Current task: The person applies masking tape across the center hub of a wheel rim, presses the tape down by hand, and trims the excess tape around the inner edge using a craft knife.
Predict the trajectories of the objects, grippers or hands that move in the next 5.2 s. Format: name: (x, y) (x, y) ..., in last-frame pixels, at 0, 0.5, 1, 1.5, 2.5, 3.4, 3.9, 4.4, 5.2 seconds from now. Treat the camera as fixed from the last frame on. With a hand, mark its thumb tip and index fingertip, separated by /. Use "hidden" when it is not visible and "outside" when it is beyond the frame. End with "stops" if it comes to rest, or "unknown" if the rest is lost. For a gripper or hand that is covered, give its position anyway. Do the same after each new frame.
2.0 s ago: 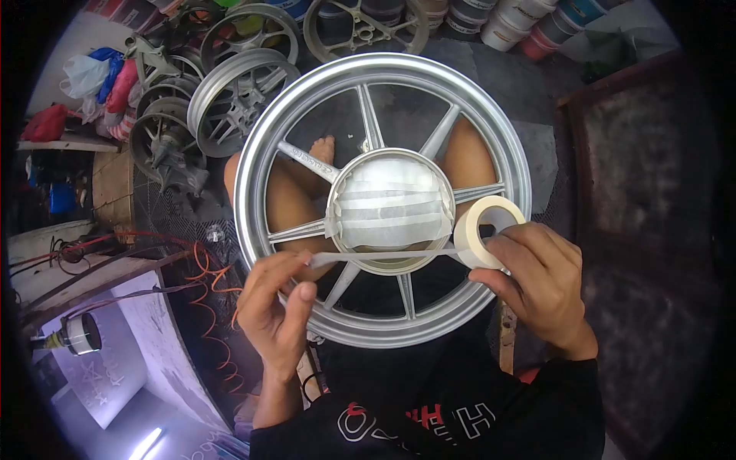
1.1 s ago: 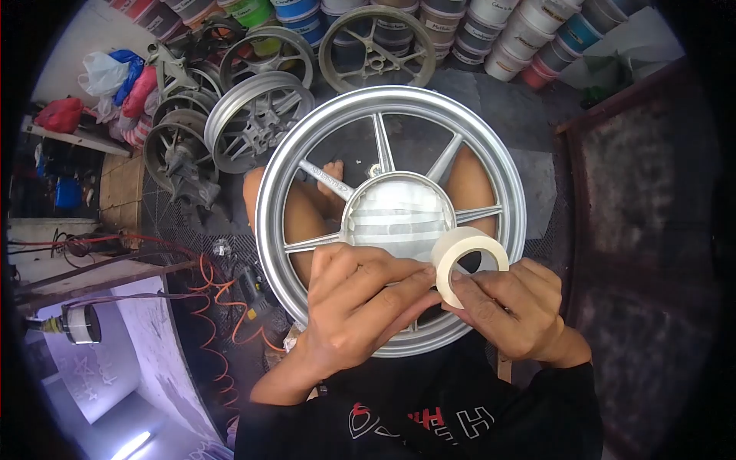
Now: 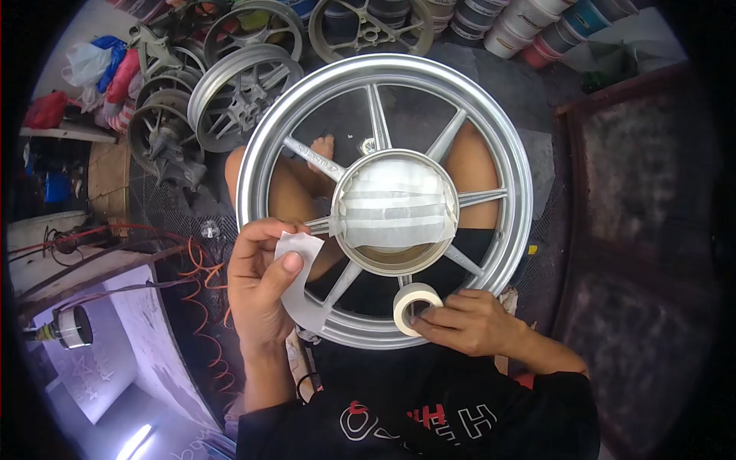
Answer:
strip of masking tape: (299, 282) (294, 274) (312, 281) (303, 284) (350, 285) stops
left hand: (297, 260)/(284, 231) (308, 269)/(293, 241) (338, 290)/(328, 266) (333, 292)/(325, 268) (368, 301)/(367, 278) stops
right hand: (433, 331)/(418, 322) (440, 326)/(425, 317) (445, 289)/(444, 282) (467, 238)/(449, 228) (456, 236)/(442, 225) (451, 235)/(447, 221) (464, 223)/(447, 210) (458, 219)/(445, 207) (458, 228)/(451, 212)

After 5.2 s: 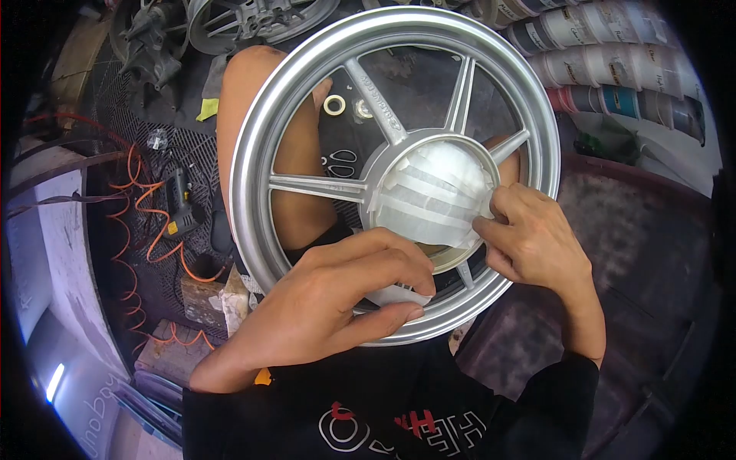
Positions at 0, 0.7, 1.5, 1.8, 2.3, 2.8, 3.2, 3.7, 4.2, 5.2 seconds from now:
silver spoked wheel rim: (416, 189) (420, 189) (412, 184) (416, 183) (426, 188) (458, 192) (459, 193) (457, 194) (447, 192) (441, 193)
strip of masking tape: (398, 297) (403, 298) (397, 291) (406, 292) (460, 263) (485, 235) (481, 236) (478, 236) (480, 236) (467, 231)
left hand: (412, 317)/(427, 293) (416, 318)/(431, 298) (411, 313)/(420, 287) (417, 315)/(426, 289) (461, 280)/(465, 247) (480, 241)/(491, 223) (477, 240)/(486, 223) (476, 240)/(484, 223) (478, 240)/(484, 226) (488, 257)/(475, 221)
right hand: (491, 247)/(493, 230) (482, 251)/(475, 231) (505, 247)/(498, 230) (485, 250)/(483, 234) (506, 245)/(515, 231) (498, 252)/(510, 240) (496, 245)/(505, 234) (492, 247)/(503, 242) (488, 239)/(501, 237) (497, 241)/(509, 232)

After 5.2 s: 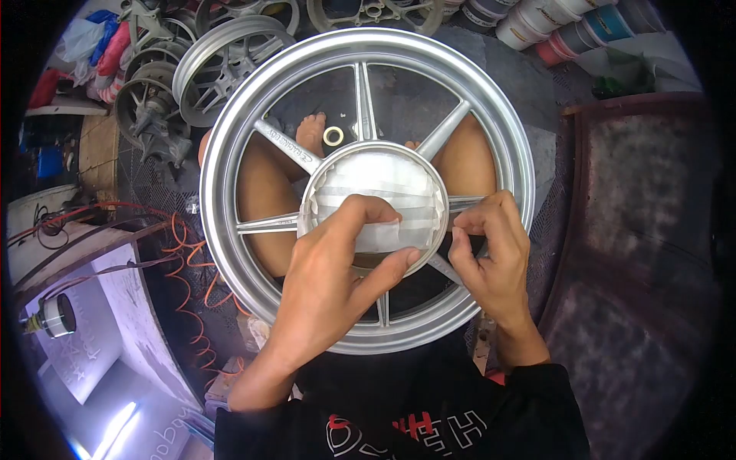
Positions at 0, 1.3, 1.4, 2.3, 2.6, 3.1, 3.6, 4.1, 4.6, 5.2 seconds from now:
left hand: (414, 257)/(386, 224) (419, 237)/(416, 217) (421, 235)/(416, 213) (421, 233)/(417, 213) stops
right hand: (456, 234)/(462, 221) (443, 233)/(449, 227) (445, 235)/(451, 228) (459, 228)/(460, 210) (460, 239)/(450, 225) (466, 237)/(458, 227) (439, 235)/(445, 227) (441, 236)/(445, 229) (437, 235)/(442, 229) (438, 230)/(445, 228)

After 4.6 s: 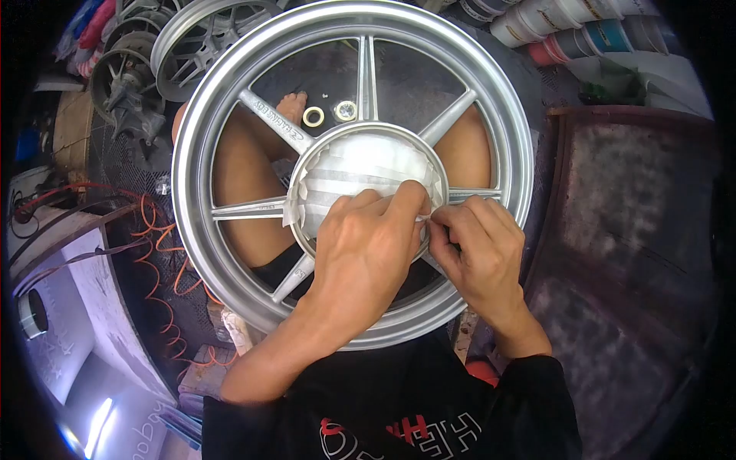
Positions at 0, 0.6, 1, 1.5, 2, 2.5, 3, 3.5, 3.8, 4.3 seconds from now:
silver spoked wheel rim: (362, 186) (362, 186) (362, 186) (362, 187) (362, 186) (364, 186) (364, 187) (360, 188) (362, 189) (346, 190)
strip of masking tape: hidden hidden hidden hidden hidden hidden hidden (357, 240) (308, 247) (289, 260)
left hand: (413, 226)/(418, 206) (415, 225)/(418, 208) (417, 226)/(417, 205) (419, 224)/(420, 205) (418, 225)/(418, 204) (414, 228)/(415, 207) (416, 232)/(416, 212) (373, 256)/(363, 231) (328, 265)/(310, 225) (309, 276)/(301, 238)
right hand: (435, 228)/(443, 223) (437, 223)/(446, 222) (438, 228)/(444, 224) (436, 222)/(443, 218) (436, 224)/(443, 220) (438, 221)/(446, 217) (444, 228)/(439, 208) (451, 244)/(432, 224) (458, 241)/(442, 226) (441, 242)/(427, 216)

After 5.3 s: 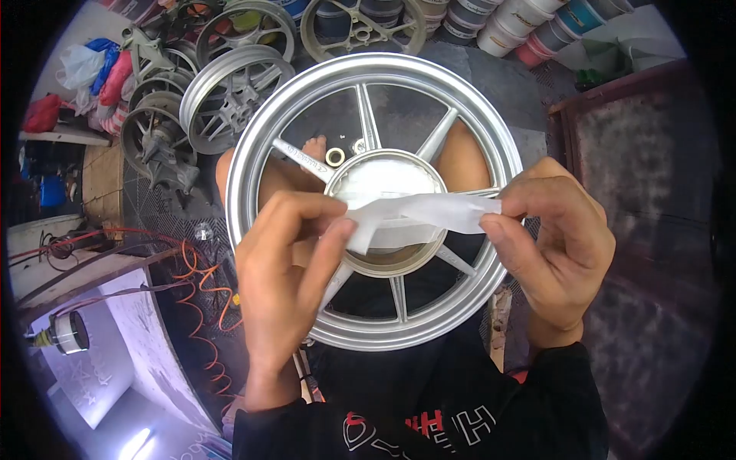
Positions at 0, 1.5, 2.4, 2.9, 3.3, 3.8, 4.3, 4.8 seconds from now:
strip of masking tape: (416, 212) (424, 234) (402, 247) (394, 249) (392, 250) (391, 251) (391, 251) (371, 247)
left hand: (344, 226)/(332, 202) (388, 213)/(370, 187) (345, 257)/(339, 239) (360, 260)/(360, 248) (363, 261)/(360, 250) (365, 258)/(361, 249) (367, 264)/(360, 259) (361, 288)/(365, 267)
right hand: (484, 224)/(499, 209) (460, 280)/(471, 269) (457, 245)/(467, 240) (434, 262)/(426, 250) (429, 264)/(429, 255) (430, 262)/(428, 252) (429, 260)/(428, 253) (407, 269)/(409, 261)

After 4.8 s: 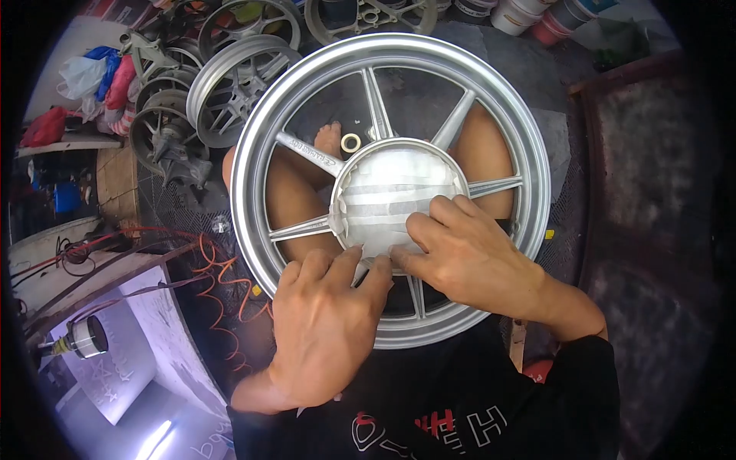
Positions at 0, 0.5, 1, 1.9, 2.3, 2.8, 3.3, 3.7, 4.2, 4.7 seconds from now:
strip of masking tape: (386, 244) (405, 246) (400, 247) (375, 247) (375, 247) (375, 247) hidden hidden hidden hidden
left hand: (375, 290)/(379, 268) (372, 272)/(379, 254) (372, 276)/(382, 253) (332, 290)/(333, 261) (291, 269)/(284, 244) (285, 260)/(276, 239) (284, 262)/(276, 243) (284, 260)/(277, 243) (284, 259)/(278, 243) (292, 263)/(285, 249)
right hand: (424, 269)/(427, 259) (450, 265)/(448, 258) (446, 264)/(424, 246) (414, 260)/(404, 241) (401, 253)/(383, 239) (390, 242)/(397, 231) (368, 245)/(392, 245) (369, 245)/(385, 244) (379, 254)/(391, 249) (391, 244)/(401, 239)

